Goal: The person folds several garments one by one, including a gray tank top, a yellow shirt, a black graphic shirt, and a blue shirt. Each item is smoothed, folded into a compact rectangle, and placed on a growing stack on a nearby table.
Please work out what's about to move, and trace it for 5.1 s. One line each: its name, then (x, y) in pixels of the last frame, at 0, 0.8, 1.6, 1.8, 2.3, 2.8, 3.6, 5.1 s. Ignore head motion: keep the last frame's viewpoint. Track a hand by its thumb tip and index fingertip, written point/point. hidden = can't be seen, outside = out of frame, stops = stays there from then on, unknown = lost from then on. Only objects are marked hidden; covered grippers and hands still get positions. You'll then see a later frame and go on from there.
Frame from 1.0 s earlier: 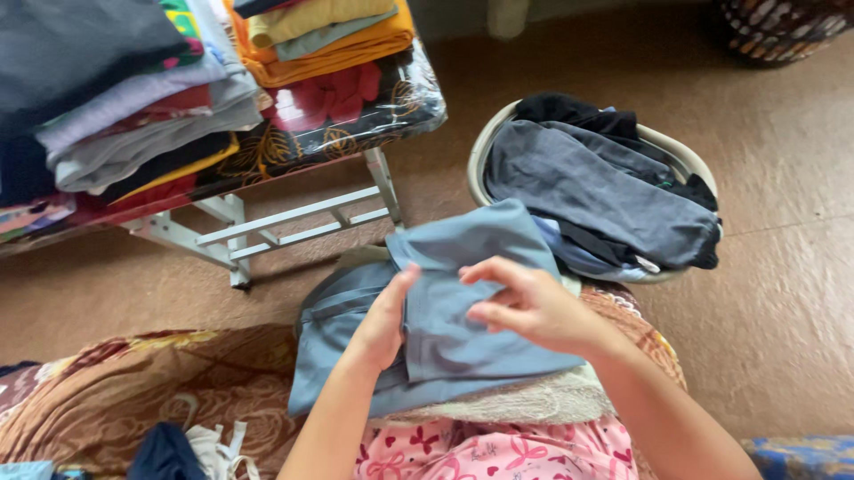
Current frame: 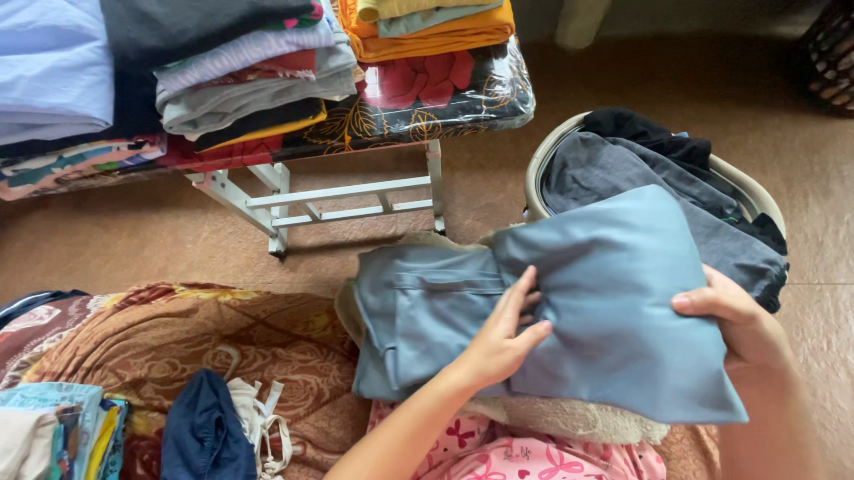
blue-gray shirt: (560, 307) (431, 328) (468, 256) (479, 321) (478, 322) (481, 321) (474, 326) outside
left hand: (547, 329)/(530, 270) (367, 282)/(351, 278) (383, 276)/(413, 257) (404, 315)/(395, 288) (422, 339)/(402, 348) (421, 336)/(416, 334) (417, 342)/(396, 331) outside
right hand: (679, 302)/(646, 270) (488, 315)/(505, 287) (519, 362)/(440, 322) (527, 426)/(472, 383) (541, 322)/(559, 297) (545, 295)/(558, 287) (530, 320)/(522, 303) outside

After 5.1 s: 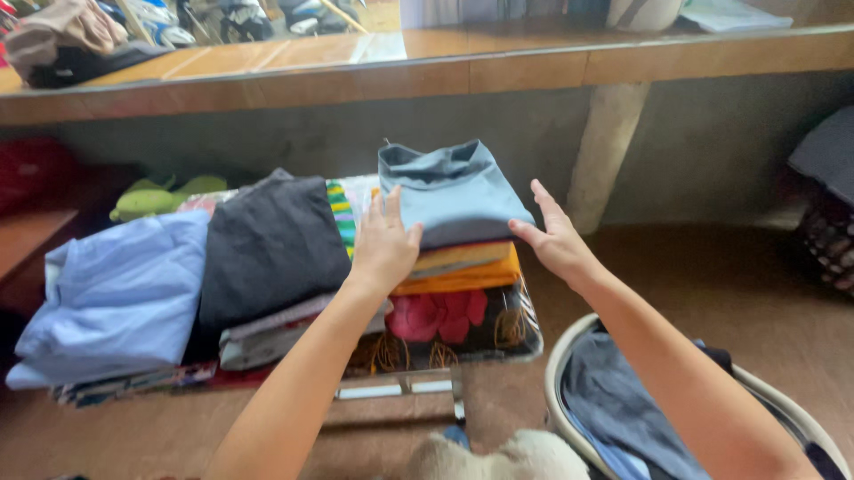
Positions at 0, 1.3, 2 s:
blue-gray shirt: (450, 193) (441, 209) (441, 209)
left hand: (419, 229)/(391, 189) outside/(425, 412) outside/(421, 415)
right hand: (514, 224)/(536, 183) (518, 470)/(533, 398) (519, 471)/(535, 400)

